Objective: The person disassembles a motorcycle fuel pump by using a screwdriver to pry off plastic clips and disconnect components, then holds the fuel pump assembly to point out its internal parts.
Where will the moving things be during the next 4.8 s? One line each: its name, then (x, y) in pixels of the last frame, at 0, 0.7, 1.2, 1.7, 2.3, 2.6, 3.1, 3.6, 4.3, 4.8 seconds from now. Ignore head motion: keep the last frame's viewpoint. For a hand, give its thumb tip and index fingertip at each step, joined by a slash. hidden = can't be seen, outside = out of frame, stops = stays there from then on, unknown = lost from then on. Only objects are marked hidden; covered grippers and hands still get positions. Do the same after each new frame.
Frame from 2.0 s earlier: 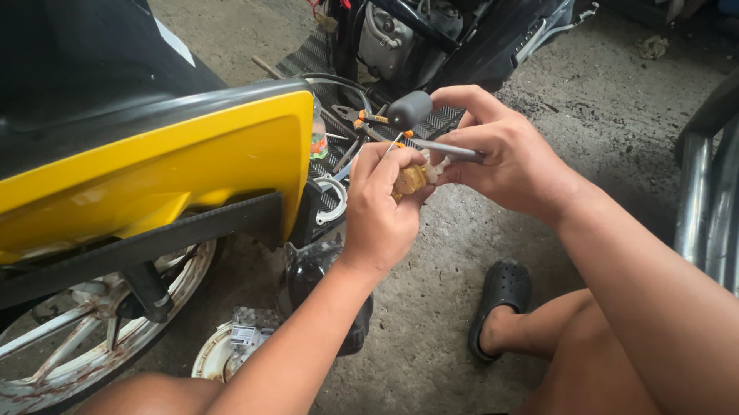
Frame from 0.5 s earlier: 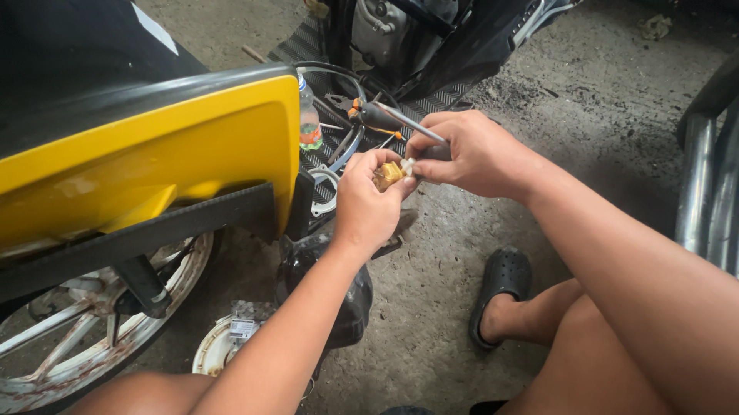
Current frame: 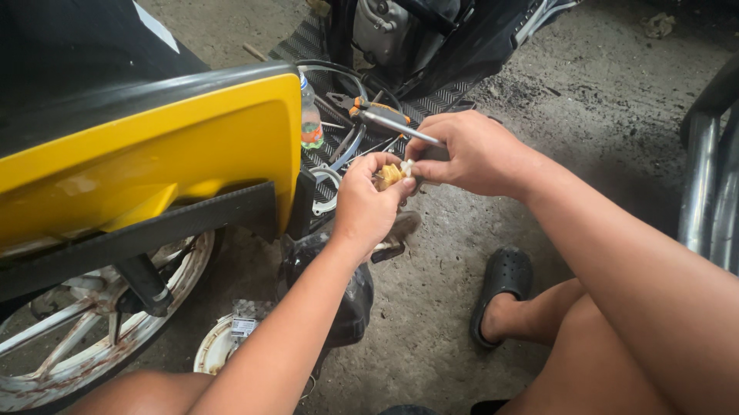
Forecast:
yellow and white fuel pump assembly: (393, 178) (386, 181) (402, 179) (418, 178) (427, 192) (425, 193) (417, 170) (406, 160) (380, 155) (380, 157)
flathead screwdriver with blue and gray handle: (441, 144) (485, 147) (448, 164) (460, 153) (457, 161) (451, 158) (458, 140) (461, 143) (485, 137) (488, 141)
left hand: (412, 183)/(399, 168) (380, 164)/(377, 155) (389, 168)/(382, 150) (383, 159)/(371, 142) (408, 180)/(402, 177) (404, 184)/(400, 179) (424, 180)/(405, 138) (416, 170)/(397, 121) (374, 139)/(362, 108) (371, 144)/(366, 110)
right hand: (416, 174)/(416, 156) (454, 154)/(450, 161) (399, 185)/(389, 164) (421, 192)/(414, 171) (429, 206)/(421, 184) (428, 206)/(418, 188) (421, 177)/(401, 155) (410, 159)/(411, 120) (454, 149)/(442, 133) (465, 149)/(453, 129)

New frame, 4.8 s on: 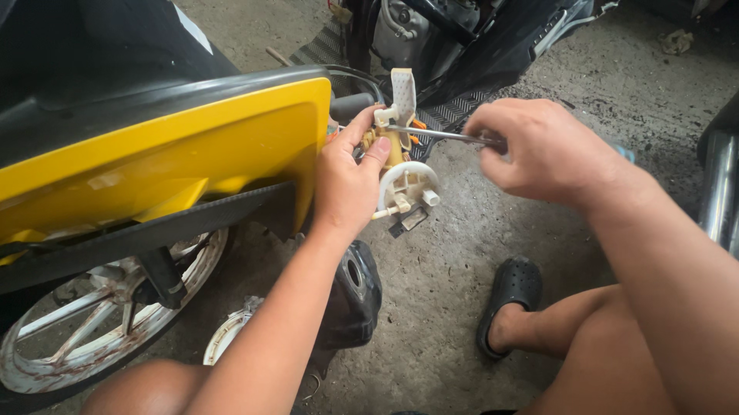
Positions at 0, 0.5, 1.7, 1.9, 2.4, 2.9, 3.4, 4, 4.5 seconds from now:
flathead screwdriver with blue and gray handle: (502, 143) (508, 126) (504, 145) (502, 138) (512, 133) (510, 132) (511, 133) (508, 134) (506, 129)
left hand: (385, 142)/(381, 109) (386, 139)/(382, 111) (387, 145)/(378, 113) (387, 144)/(375, 113) (375, 140)/(378, 134) (377, 141)/(377, 114) (373, 143)/(381, 108) (362, 139)/(367, 124) (355, 136)/(357, 131)
right hand: (480, 151)/(468, 130) (476, 134)/(477, 128) (472, 151)/(470, 146) (472, 146)/(471, 137) (474, 148)/(472, 137) (475, 142)/(472, 136) (477, 141)/(474, 139) (469, 143)/(468, 136) (464, 142)/(464, 136)

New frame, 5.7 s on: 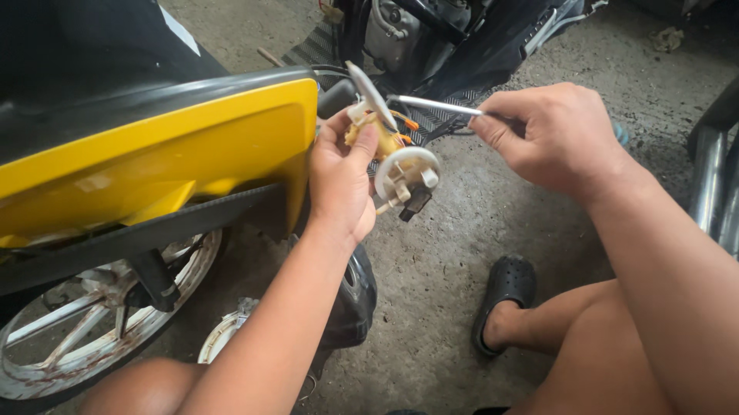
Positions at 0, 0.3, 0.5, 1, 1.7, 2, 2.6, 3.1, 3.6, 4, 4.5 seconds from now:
yellow and white fuel pump assembly: (387, 145) (394, 152) (395, 152) (396, 152) (389, 170) (393, 186) (393, 210) (389, 211) (389, 215) (390, 220) (383, 226)
flathead screwdriver with blue and gray handle: (508, 118) (513, 121) (529, 113) (525, 119) (523, 149) (525, 160) (515, 181) (511, 187) (500, 194) (498, 196) (491, 199)
left hand: (370, 124)/(363, 110) (385, 131)/(377, 118) (398, 139)/(389, 122) (410, 156)/(402, 126) (402, 187)/(396, 153) (400, 201)/(405, 172) (385, 211)/(401, 193) (372, 209)/(394, 194) (372, 212)/(398, 197) (375, 215)/(398, 199) (380, 225)/(397, 206)
right hand: (476, 123)/(481, 120) (479, 128)/(484, 122) (495, 115)/(491, 123) (500, 113)/(493, 129) (486, 160)/(487, 152) (486, 170)/(487, 173) (478, 192)/(478, 204) (472, 192)/(468, 212) (464, 196)/(494, 219) (466, 196)/(500, 219) (459, 207)/(489, 211)

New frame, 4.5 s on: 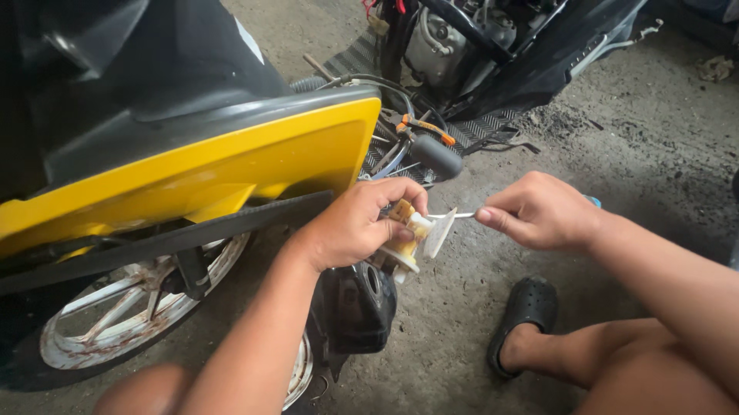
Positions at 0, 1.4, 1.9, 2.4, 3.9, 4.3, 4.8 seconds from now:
yellow and white fuel pump assembly: (404, 232) (417, 189) (416, 186) (411, 181) (410, 212) (410, 215) (408, 222)
flathead screwdriver with blue and gray handle: (512, 212) (528, 165) (518, 173) (528, 166) (515, 188) (512, 203) (508, 211)
left hand: (402, 230)/(419, 213) (418, 170)/(409, 152) (415, 167)/(406, 152) (416, 169)/(403, 146) (416, 208)/(422, 190) (409, 216)/(423, 198) (402, 227)/(425, 212)
right hand: (480, 218)/(508, 224) (493, 172)/(488, 161) (481, 178)/(479, 170) (493, 174)/(490, 165) (477, 194)/(500, 201) (476, 204)/(494, 218) (472, 211)/(505, 234)

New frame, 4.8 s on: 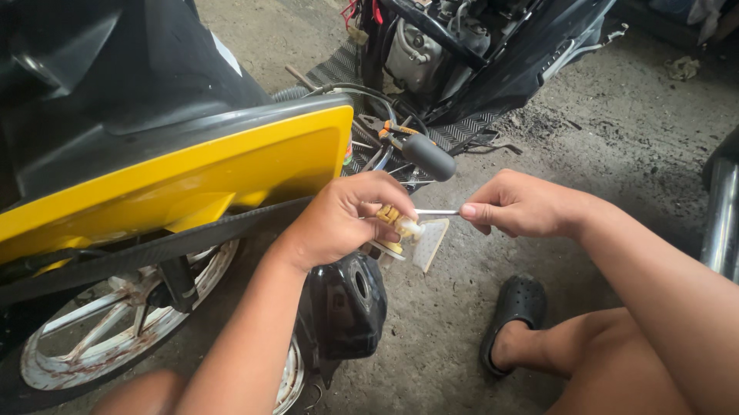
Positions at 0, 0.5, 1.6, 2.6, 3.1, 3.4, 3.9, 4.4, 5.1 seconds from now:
yellow and white fuel pump assembly: (396, 227) (400, 229) (418, 194) (445, 219) (441, 217) (432, 222) (434, 207) (425, 192) (425, 185)
flathead screwdriver with blue and gray handle: (497, 212) (497, 206) (543, 167) (507, 165) (500, 169) (489, 184) (491, 167) (475, 167) (530, 125)
left hand: (391, 232)/(412, 217) (394, 229)/(409, 210) (430, 214)/(436, 188) (453, 213)/(448, 184) (433, 204)/(433, 178) (424, 210)/(428, 187) (427, 188)/(415, 182) (455, 208)/(418, 162) (426, 191)/(424, 176)
right hand: (460, 213)/(495, 235) (461, 209)/(486, 217) (524, 171)/(512, 178) (483, 162)/(470, 171) (472, 175)/(462, 144) (453, 193)/(430, 173) (447, 161)/(437, 158) (434, 165)/(433, 162) (528, 95)/(507, 99)

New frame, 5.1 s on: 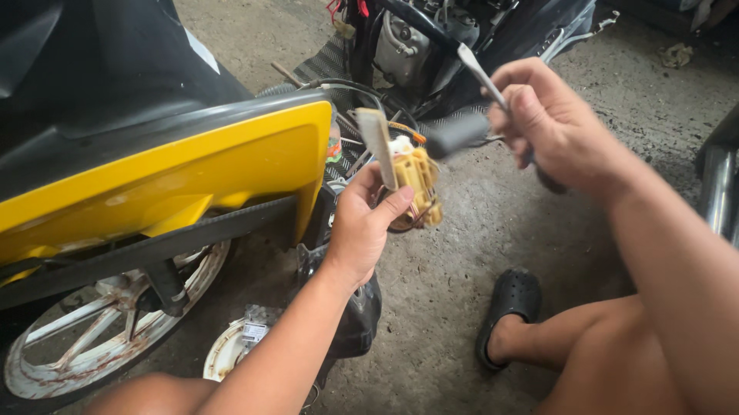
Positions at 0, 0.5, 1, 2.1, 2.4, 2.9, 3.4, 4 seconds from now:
yellow and white fuel pump assembly: (412, 182) (432, 217) (425, 200) (398, 199) (397, 200) (398, 190) (407, 199) (399, 192)
flathead screwdriver with blue and gray handle: (515, 121) (497, 170) (495, 171) (548, 150) (549, 155) (550, 153) (548, 134) (537, 151)
left hand: (413, 189)/(411, 173) (423, 218)/(423, 182) (434, 206)/(418, 180) (412, 196)/(386, 180) (411, 198)/(387, 185) (406, 185)/(384, 179) (410, 181)/(410, 178) (392, 173)/(398, 169)
right hand: (513, 91)/(492, 96) (467, 167)/(445, 167) (466, 168)/(449, 142) (484, 178)/(468, 170) (494, 178)/(462, 174) (492, 178)/(465, 167) (499, 163)/(476, 157) (482, 166)/(456, 161)

